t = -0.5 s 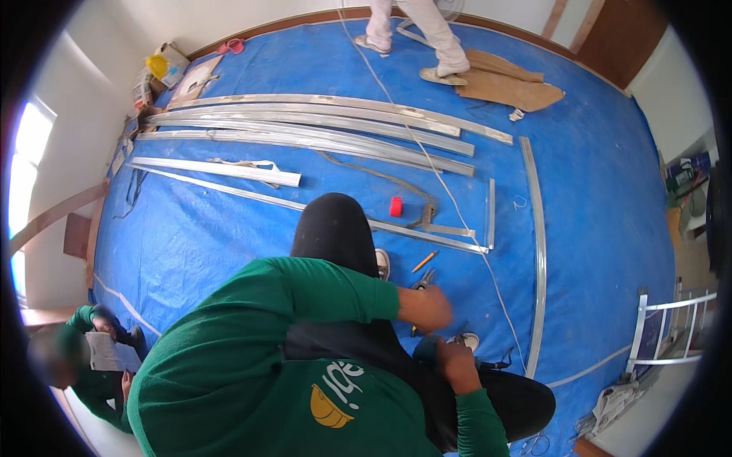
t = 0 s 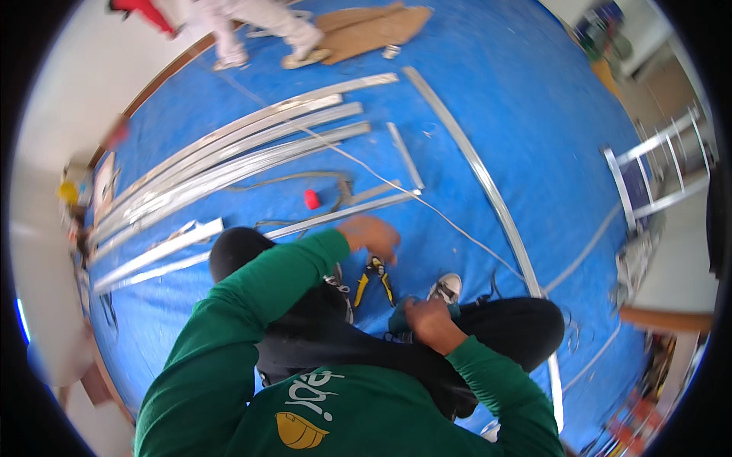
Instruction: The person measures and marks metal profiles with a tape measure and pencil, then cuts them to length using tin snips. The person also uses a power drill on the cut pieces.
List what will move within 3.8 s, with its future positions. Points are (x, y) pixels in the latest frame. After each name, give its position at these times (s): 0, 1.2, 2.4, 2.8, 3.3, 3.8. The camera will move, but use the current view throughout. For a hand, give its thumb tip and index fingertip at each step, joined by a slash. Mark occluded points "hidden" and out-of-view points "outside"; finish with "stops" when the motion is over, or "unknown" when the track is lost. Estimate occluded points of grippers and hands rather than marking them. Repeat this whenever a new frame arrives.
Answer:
teal power drill: (405, 318) (408, 315) (393, 324) (392, 313) (393, 312) (389, 303)
long silver metal profile: (499, 208) (504, 222) (392, 235) (392, 235) (396, 240) (420, 276)
white extension cord: (377, 176) (377, 176) (356, 151) (398, 131) (415, 154) (415, 154)
left hand: (392, 264)/(392, 245) (458, 169)/(466, 157) (324, 110)/(310, 100) (382, 105)/(376, 99) (370, 221)/(384, 203) (343, 203)/(350, 197)

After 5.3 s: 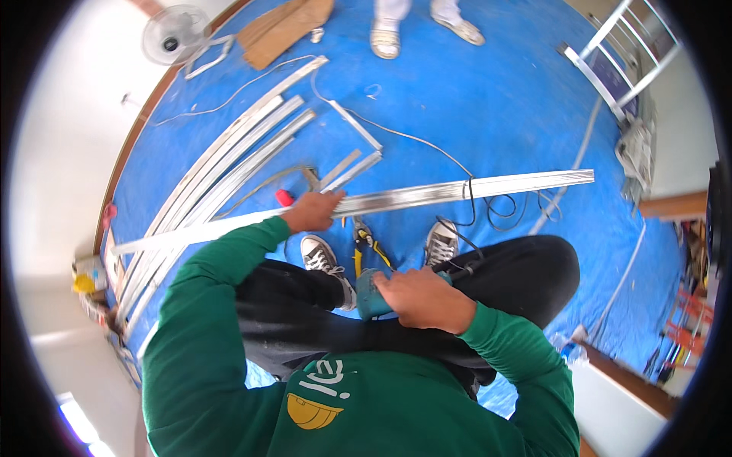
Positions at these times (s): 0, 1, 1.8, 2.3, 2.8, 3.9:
teal power drill: (373, 294) (506, 152) (680, 94) (568, 108) (492, 161) (427, 160)
long silver metal profile: (349, 207) (260, 216) (316, 235) (296, 243) (382, 181) (214, 207)
left hand: (330, 220)/(339, 197) (190, 288)/(187, 282) (236, 304)/(220, 288) (300, 209)/(302, 186) (377, 203)/(371, 179) (329, 130)/(327, 108)
right hand: (404, 307)/(384, 278) (518, 193)/(510, 171) (677, 117)/(671, 107) (558, 131)/(561, 122) (479, 188)/(489, 172) (417, 203)/(431, 175)

